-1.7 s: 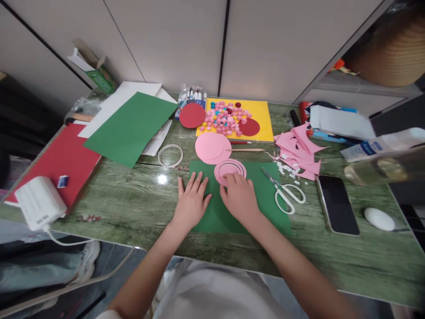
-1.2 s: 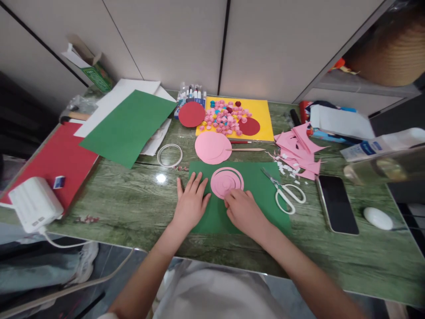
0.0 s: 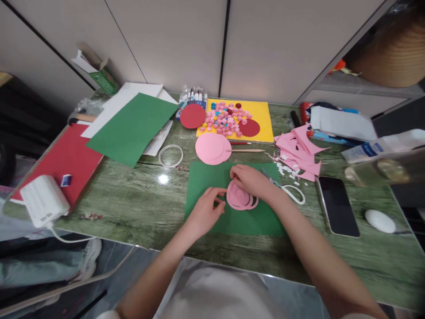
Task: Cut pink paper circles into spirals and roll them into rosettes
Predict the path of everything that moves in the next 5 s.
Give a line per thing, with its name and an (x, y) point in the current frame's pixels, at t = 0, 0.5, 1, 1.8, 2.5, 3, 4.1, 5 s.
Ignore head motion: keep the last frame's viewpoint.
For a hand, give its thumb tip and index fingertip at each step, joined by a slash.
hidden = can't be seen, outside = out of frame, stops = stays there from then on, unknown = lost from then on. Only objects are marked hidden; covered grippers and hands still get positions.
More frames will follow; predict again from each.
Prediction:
left hand: (222, 203)/(228, 194) (223, 204)/(227, 195) (225, 199)/(227, 193) (250, 175)/(251, 174) (228, 179)/(225, 175) (225, 187)/(223, 186) (229, 224)/(230, 198) (180, 174)/(177, 161)
right hand: (238, 177)/(234, 178) (261, 209)/(258, 201) (252, 215)/(247, 206) (258, 209)/(253, 202) (260, 210)/(256, 202) (250, 218)/(243, 202) (244, 223)/(236, 201) (245, 224)/(237, 201)

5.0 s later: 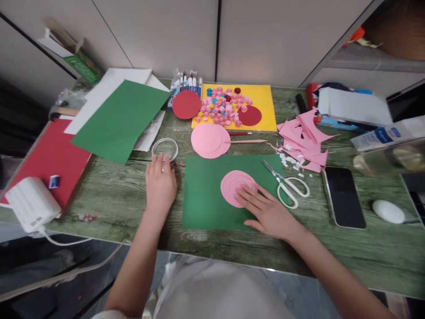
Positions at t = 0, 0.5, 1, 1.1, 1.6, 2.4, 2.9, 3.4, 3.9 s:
white tape roll: (165, 150) (195, 168) (235, 194) (233, 194) (229, 198) (223, 197) (220, 197) stops
left hand: (174, 171)/(170, 157) (198, 182)/(197, 180) (239, 216)/(239, 207) (237, 215)/(238, 209) (231, 221)/(237, 218) (234, 217)/(234, 214) (233, 215)/(233, 211) (232, 212)/(231, 207) (231, 216)/(234, 208)
right hand: (245, 220)/(236, 197) (276, 210)/(271, 196) (249, 213)/(248, 193) (252, 209)/(251, 188) (245, 212)/(245, 200) (242, 210)/(240, 198) (247, 211)/(240, 199) (243, 209)/(240, 207) (244, 213)/(243, 217)

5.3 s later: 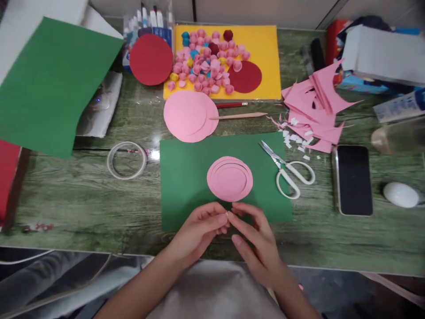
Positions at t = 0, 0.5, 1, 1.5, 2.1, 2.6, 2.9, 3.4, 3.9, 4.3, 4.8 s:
small white piece of tape: (227, 213) (232, 200) (231, 189) (231, 181) (230, 180) (230, 180) (230, 180) (231, 180) (231, 178) (232, 179) hidden
left hand: (226, 216)/(225, 220) (225, 205)/(226, 205) (219, 199)/(226, 186) (213, 197)/(225, 186) (214, 196)/(226, 186) (215, 196)/(228, 185) (215, 196)/(227, 186) (216, 196)/(229, 183) (220, 198)/(230, 182) stops
right hand: (238, 237)/(228, 216) (243, 201)/(242, 198) (255, 196)/(256, 196) (238, 180)/(237, 181) (237, 179)/(236, 181) (237, 180)/(236, 181) (236, 179)/(236, 181) (237, 180)/(236, 181) (244, 186)/(240, 177) (244, 194)/(234, 181) (244, 189)/(233, 182)

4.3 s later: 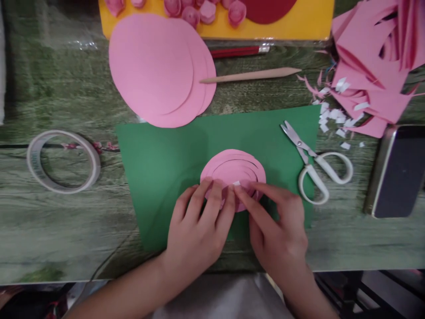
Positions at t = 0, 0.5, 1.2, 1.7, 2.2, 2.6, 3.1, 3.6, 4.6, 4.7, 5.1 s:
pink paper spiral: (233, 181) (232, 180) (229, 181) (224, 182) (224, 182) (231, 183) (232, 205) (231, 203) (227, 211) stops
white-handled scissors: (315, 162) (315, 162) (315, 162) (315, 162) (315, 162) (315, 162) (304, 162) (310, 161) (297, 196) stops
small white piece of tape: (236, 183) hidden hidden hidden hidden hidden (240, 226) (239, 226) (237, 239) (236, 239) (236, 236)
left hand: (223, 210)/(234, 190) (224, 209)/(234, 192) (227, 221)/(236, 202) (237, 176)/(227, 152) (230, 169)/(223, 151) (236, 195)/(232, 163) (238, 212)/(231, 182) (225, 200)/(221, 172) (221, 211)/(216, 185) stops
right hand: (255, 205)/(240, 189) (254, 198)/(238, 187) (248, 211)/(237, 194) (244, 218)/(235, 201) (242, 215)/(235, 202) (240, 189)/(241, 185) (328, 173)/(331, 170) (324, 202)/(324, 192) (304, 265)/(294, 235) (303, 264)/(292, 234) (301, 262)/(289, 233)

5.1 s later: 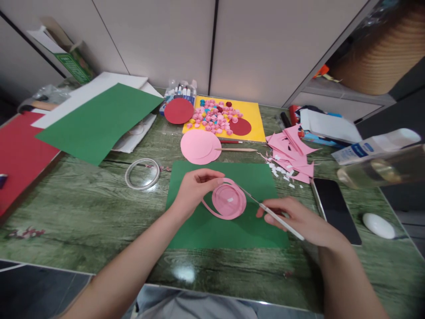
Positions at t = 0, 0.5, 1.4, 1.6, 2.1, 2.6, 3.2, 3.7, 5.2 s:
left hand: (224, 181)/(223, 178) (224, 181)/(223, 177) (225, 183)/(224, 180) (224, 183)/(224, 179) (226, 185)/(225, 182) (226, 185)/(225, 182) (228, 188)/(228, 186) (226, 187)/(227, 185) (227, 191)/(229, 189)

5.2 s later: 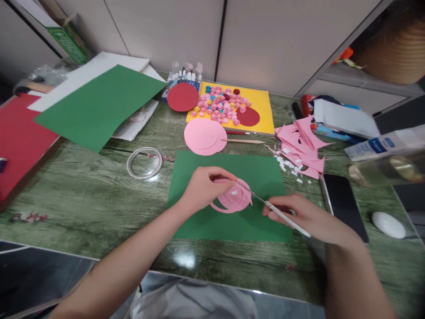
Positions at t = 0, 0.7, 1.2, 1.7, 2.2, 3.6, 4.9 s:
white-handled scissors: (274, 208) (273, 206) (273, 204) (270, 204) (256, 205) (329, 180) (274, 179)
left hand: (233, 183)/(235, 181) (232, 183)/(236, 180) (232, 184)/(236, 180) (235, 197)/(238, 197) (223, 200)/(230, 201) (224, 200)/(230, 201) (233, 180)/(231, 175)

